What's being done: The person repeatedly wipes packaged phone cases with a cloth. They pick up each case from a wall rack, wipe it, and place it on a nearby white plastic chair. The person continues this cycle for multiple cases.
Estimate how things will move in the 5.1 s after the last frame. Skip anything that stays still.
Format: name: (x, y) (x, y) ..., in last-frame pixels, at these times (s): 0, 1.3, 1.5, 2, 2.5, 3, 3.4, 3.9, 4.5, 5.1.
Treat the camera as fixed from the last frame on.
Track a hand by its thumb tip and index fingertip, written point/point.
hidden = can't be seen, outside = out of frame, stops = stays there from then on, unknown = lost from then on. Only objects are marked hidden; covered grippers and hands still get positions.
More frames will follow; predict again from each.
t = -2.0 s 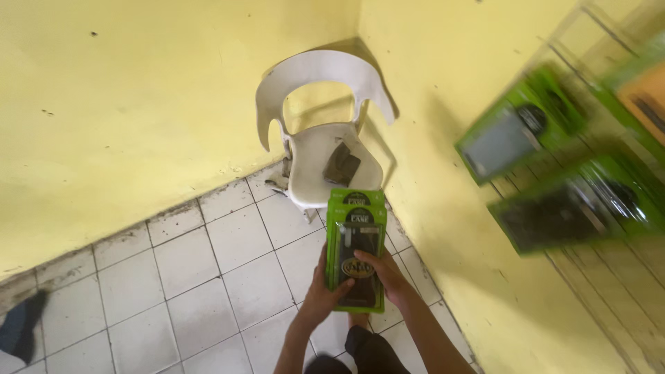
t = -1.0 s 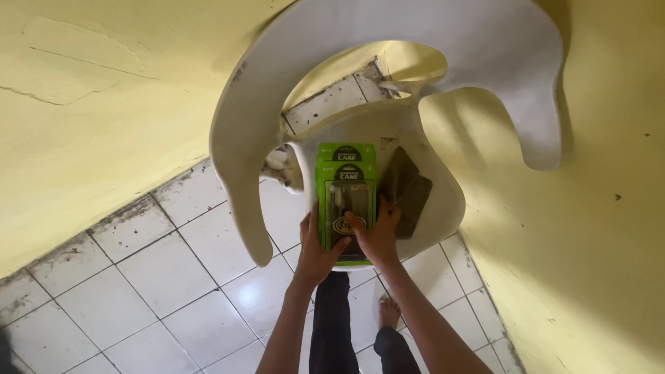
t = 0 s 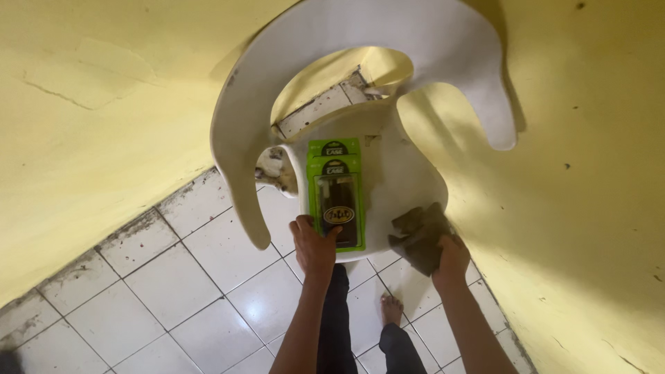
dark wiping cloth: (421, 237) hidden hidden hidden hidden hidden hidden hidden hidden outside
black logo phone case in green package: (337, 204) (497, 339) outside hidden outside outside outside outside outside (269, 343)
left hand: (341, 230)/(311, 222) outside unknown

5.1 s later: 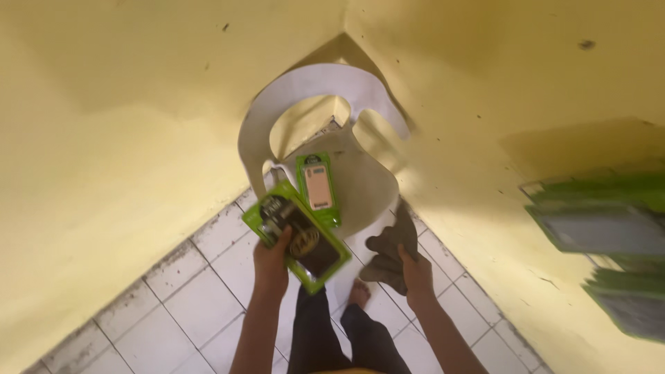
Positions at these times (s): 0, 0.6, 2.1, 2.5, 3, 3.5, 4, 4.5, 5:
dark wiping cloth: (393, 251) (368, 196) (384, 209) stops
black logo phone case in green package: (297, 238) (310, 250) outside outside outside outside stops
pink phone case in green package: (318, 186) (318, 186) (318, 186) (318, 186) (318, 186) (318, 186) (318, 186) (327, 224) (333, 229)
left hand: (287, 231)/(288, 227) (307, 238)/(309, 240) outside outside outside (464, 325)/(469, 289) (333, 255)/(329, 250) (325, 241)/(310, 216) (325, 247)/(312, 221)
right hand: (400, 248)/(396, 250) (352, 235)/(355, 218) outside outside outside (523, 356)/(558, 347) (370, 272)/(373, 260) (338, 244)/(352, 223) (342, 248)/(356, 239)

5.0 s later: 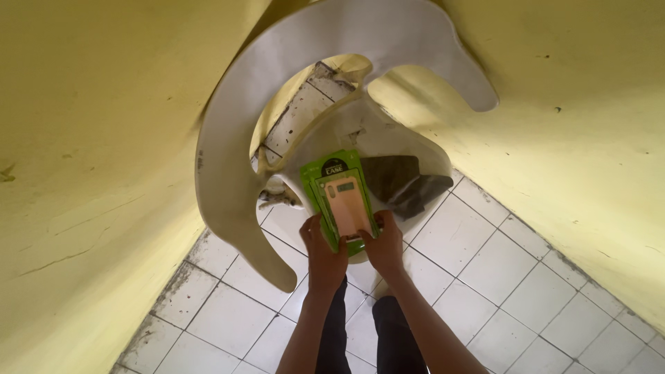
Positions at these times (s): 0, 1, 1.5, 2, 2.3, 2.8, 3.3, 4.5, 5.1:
dark wiping cloth: (405, 184) (402, 164) (465, 275) outside outside outside outside (535, 364) (555, 308)
pink phone case in green package: (344, 204) (349, 248) (375, 279) (472, 354) outside outside outside (499, 366) (496, 373)
left hand: (342, 239)/(319, 212) (342, 250)/(346, 232) (368, 293)/(363, 264) outside/(495, 352) outside outside outside outside outside
right hand: (361, 230)/(375, 216) (414, 186)/(413, 171) (495, 294)/(473, 271) outside outside outside/(544, 372) outside outside outside

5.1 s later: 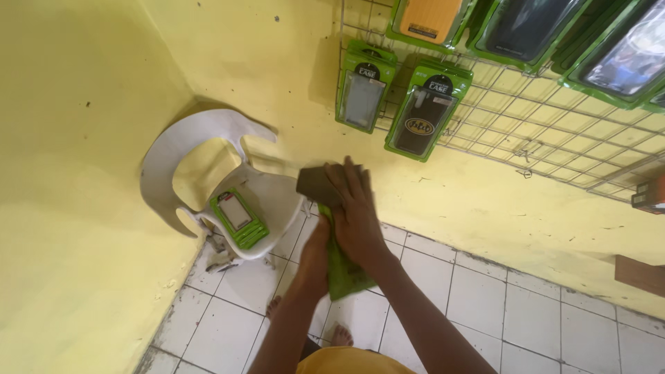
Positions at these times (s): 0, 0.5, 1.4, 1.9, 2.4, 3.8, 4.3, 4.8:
dark wiping cloth: (328, 184) (312, 200) (298, 235) (284, 191) stops
pink phone case in green package: (346, 255) (305, 199) (243, 206) (244, 236) (273, 227) (487, 243) (543, 152) (553, 119)
left hand: (320, 218)/(345, 210) (279, 195)/(300, 191) (211, 187)/(229, 187) (219, 209)/(245, 210) (266, 193)/(270, 185) (494, 236)/(487, 193) (541, 144)/(549, 97) (540, 112)/(557, 74)
right hand: (339, 206)/(327, 167) (306, 242)/(293, 211) (304, 232)/(302, 223) (278, 205)/(290, 191) (290, 194)/(287, 200) (521, 241)/(515, 238) (585, 139)/(603, 120) (604, 90)/(614, 84)

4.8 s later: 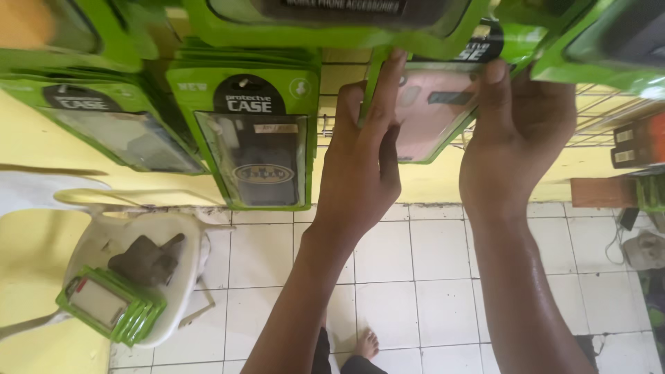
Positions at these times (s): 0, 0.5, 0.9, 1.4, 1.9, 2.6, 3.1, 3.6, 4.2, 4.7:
dark wiping cloth: (148, 261) (148, 261) (148, 261) (148, 261) (148, 261) (148, 261) (148, 261) (148, 261) (141, 255) (123, 313)
pink phone case in green package: (431, 102) (427, 78) (400, 85) stops
clear red-label phone case in green package: (99, 303) (99, 303) (99, 303) (99, 303) (99, 303) (120, 302) (123, 308) (117, 333) (114, 356) (93, 373)
left hand: (395, 128)/(397, 54) (392, 99)/(413, 29) (393, 198)/(381, 138) outside outside (111, 345)/(89, 339) (103, 340)/(88, 336) (78, 346)/(80, 342) (68, 362)/(80, 355) outside/(39, 372)
right hand: (493, 71)/(508, 53) (482, 38)/(497, 45) (447, 141)/(487, 119) (361, 372)/(372, 348) outside (109, 323)/(112, 296) (109, 333)/(114, 305) (112, 336)/(120, 312) (155, 269)/(138, 259) (142, 279)/(122, 276)

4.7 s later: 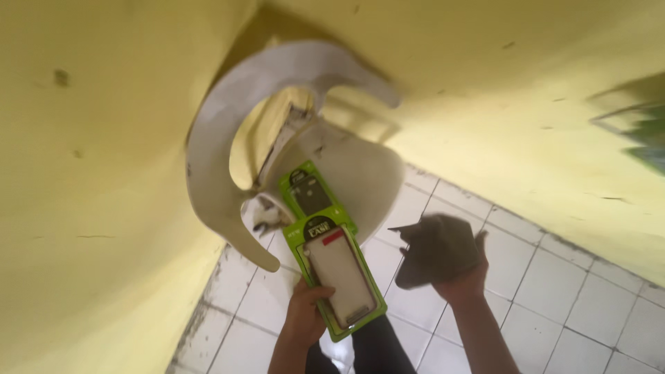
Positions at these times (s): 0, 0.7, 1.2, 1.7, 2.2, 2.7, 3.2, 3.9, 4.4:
dark wiping cloth: (436, 250) (370, 313) (359, 359) (461, 281) (541, 279) (333, 242) (358, 288) (366, 191) (355, 192)
clear red-label phone case in green package: (336, 273) (332, 311) (341, 258) (415, 326) (385, 329) (349, 252) (293, 244) (339, 274) (411, 313)
left hand: (330, 288)/(327, 257) outside outside/(342, 365) outside outside (287, 323)/(334, 293) (260, 285)/(276, 251) (325, 269)/(325, 256) outside/(418, 331)
right hand: (483, 234)/(442, 217) outside outside outside outside outside outside/(389, 337) (374, 210)/(378, 196) (436, 328)/(423, 318)

